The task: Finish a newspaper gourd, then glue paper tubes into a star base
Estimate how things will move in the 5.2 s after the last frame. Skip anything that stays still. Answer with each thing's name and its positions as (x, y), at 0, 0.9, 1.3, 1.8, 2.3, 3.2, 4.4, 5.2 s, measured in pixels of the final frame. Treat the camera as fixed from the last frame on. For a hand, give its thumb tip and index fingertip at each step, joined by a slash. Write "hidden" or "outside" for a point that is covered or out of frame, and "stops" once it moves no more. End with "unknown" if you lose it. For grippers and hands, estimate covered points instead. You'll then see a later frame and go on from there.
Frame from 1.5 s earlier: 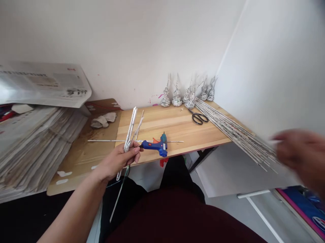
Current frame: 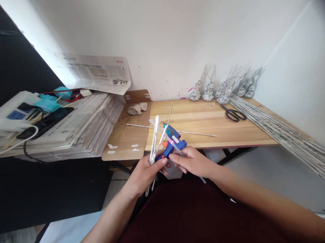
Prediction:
blue hot glue gun: (172, 140) (118, 144) (123, 132) (129, 129) stops
translucent glue stick: (184, 155) (153, 167) (161, 150) (177, 132) (174, 113) (174, 112) (172, 114) (172, 126)
bunch of folded paper tubes: (153, 154) (94, 162) (106, 141) (117, 127) (173, 136) (174, 134) (173, 135) (124, 130)
cross of glued paper tubes: (167, 129) (167, 129) (167, 129) (167, 129) (175, 121) stops
left hand: (168, 159)/(170, 155) (112, 160)/(114, 159) (119, 140)/(119, 142) (119, 131)/(118, 132) (168, 133)/(173, 129) (169, 133)/(177, 127) (169, 133)/(177, 127) (130, 136)/(125, 137)
right hand: (169, 155)/(174, 166) (161, 172)/(154, 163) (166, 157)/(165, 156) (184, 136)/(183, 138) (174, 120)/(179, 119) (176, 119)/(179, 119) (174, 121)/(178, 120) (180, 126)/(179, 128)

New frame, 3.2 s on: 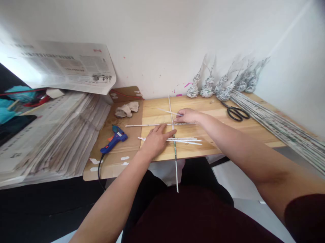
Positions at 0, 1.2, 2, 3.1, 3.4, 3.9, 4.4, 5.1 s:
blue hot glue gun: (117, 137) (117, 137) (118, 138) (130, 144) (132, 143) (143, 147) (160, 155) (159, 155)
translucent glue stick: (171, 113) (168, 116) (169, 133) (169, 154) (170, 154) (177, 163) (189, 174) (188, 173)
bunch of folded paper tubes: (172, 140) (170, 141) (112, 139) (112, 166) (113, 166) (127, 169) (147, 174) (141, 174)
left hand: (166, 139)/(175, 131) (166, 139)/(175, 131) (119, 146)/(113, 147) (133, 162)/(137, 166) (136, 162)/(139, 166) (145, 168)/(143, 158) (162, 176)/(160, 164) (162, 175)/(161, 168)
right hand: (173, 121)/(177, 121) (171, 124)/(176, 122) (179, 134)/(178, 135) (182, 160)/(173, 158) (182, 161)/(174, 158) (181, 167)/(173, 169) (180, 169)/(176, 178) (182, 170)/(177, 180)

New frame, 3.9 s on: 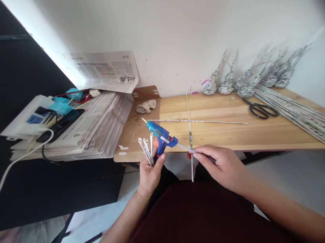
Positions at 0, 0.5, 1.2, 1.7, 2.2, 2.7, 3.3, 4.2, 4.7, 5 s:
blue hot glue gun: (162, 137) (176, 145) (176, 145) (176, 145) (179, 137) (174, 129) (199, 138) (228, 121) (208, 116) (205, 116)
translucent glue stick: (193, 152) (205, 162) (204, 162) (204, 160) (208, 156) (205, 142) (235, 159) (286, 124) (265, 107) (257, 105)
bunch of folded paper tubes: (149, 154) (165, 160) (160, 159) (164, 158) (163, 148) (160, 145) (177, 155) (165, 158) (150, 153) (154, 141)
left hand: (164, 155)/(161, 147) (178, 163)/(177, 154) (178, 162)/(177, 157) (181, 163)/(180, 160) (182, 155)/(178, 147) (180, 145)/(176, 141) (201, 158)/(198, 154) (183, 159)/(185, 158) (166, 152)/(168, 151) (167, 142)/(170, 142)
right hand: (197, 155)/(189, 157) (196, 156)/(191, 165) (198, 158)/(193, 168) (197, 155)/(192, 165) (204, 156)/(201, 139) (207, 170)/(203, 164) (194, 154)/(184, 152) (219, 130)/(218, 132) (206, 123)/(211, 126) (205, 122)/(208, 125)

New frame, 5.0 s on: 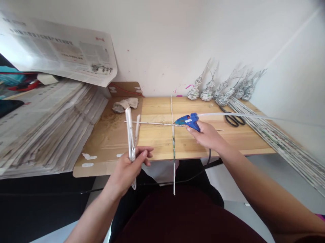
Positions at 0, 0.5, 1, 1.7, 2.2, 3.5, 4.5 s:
blue hot glue gun: (189, 122) (188, 122) (188, 123) (188, 122) (188, 122) (194, 124) (205, 137)
translucent glue stick: (235, 115) (232, 114) (231, 114) (230, 113) (230, 113) (237, 118) (233, 153)
bunch of folded paper tubes: (133, 148) (160, 120) (160, 120) (160, 120) (160, 120) (161, 120) (165, 131)
left hand: (148, 151)/(151, 149) (162, 122)/(160, 123) (163, 123)/(159, 124) (163, 123)/(159, 123) (163, 123)/(159, 123) (162, 123)/(160, 124) (170, 126)/(172, 128)
right hand: (188, 128)/(191, 131) (188, 128)/(194, 132) (188, 128)/(193, 131) (188, 128)/(193, 132) (188, 128)/(192, 131) (192, 130)/(198, 136) (188, 147)/(187, 148)

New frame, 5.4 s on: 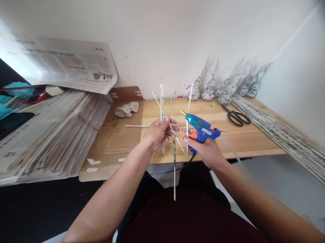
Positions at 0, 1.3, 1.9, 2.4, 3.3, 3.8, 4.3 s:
blue hot glue gun: (201, 129) (201, 128) (196, 126) (193, 126) (191, 127) stops
translucent glue stick: (230, 146) (231, 141) (225, 141) stops
bunch of folded paper tubes: (162, 120) (173, 107) (166, 108) (168, 110) (168, 112) (168, 112) (164, 110)
single rolled paper tube: (186, 145) (183, 133) (177, 125) (175, 126) stops
left hand: (171, 115)/(174, 122) (179, 115)/(180, 117) (173, 118)/(171, 115) (171, 118)/(171, 117) (169, 119)/(169, 118) (169, 119)/(168, 118) (167, 116)/(163, 121)
right hand: (185, 137)/(186, 131) (186, 134)/(188, 137) (184, 131)/(182, 128) (183, 131)/(180, 127) (182, 132)/(180, 130) stops

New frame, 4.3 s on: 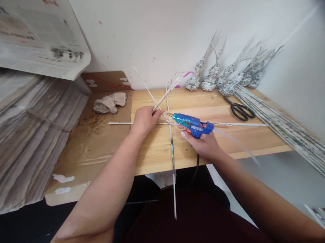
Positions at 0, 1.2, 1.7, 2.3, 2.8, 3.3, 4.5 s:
blue hot glue gun: (193, 125) (206, 129) (200, 122) (201, 122) (193, 123) stops
translucent glue stick: (240, 143) (249, 142) (238, 139) (244, 134) (243, 124) (242, 122) (243, 119)
bunch of folded paper tubes: (159, 103) (167, 112) stops
left hand: (163, 111)/(158, 118) (167, 121)/(166, 121) stops
right hand: (183, 132)/(179, 130) (192, 137)/(189, 133) (183, 128)/(182, 125) (185, 131)/(185, 129) (185, 129)/(189, 136) (184, 129)/(190, 135) (186, 127)/(190, 135)

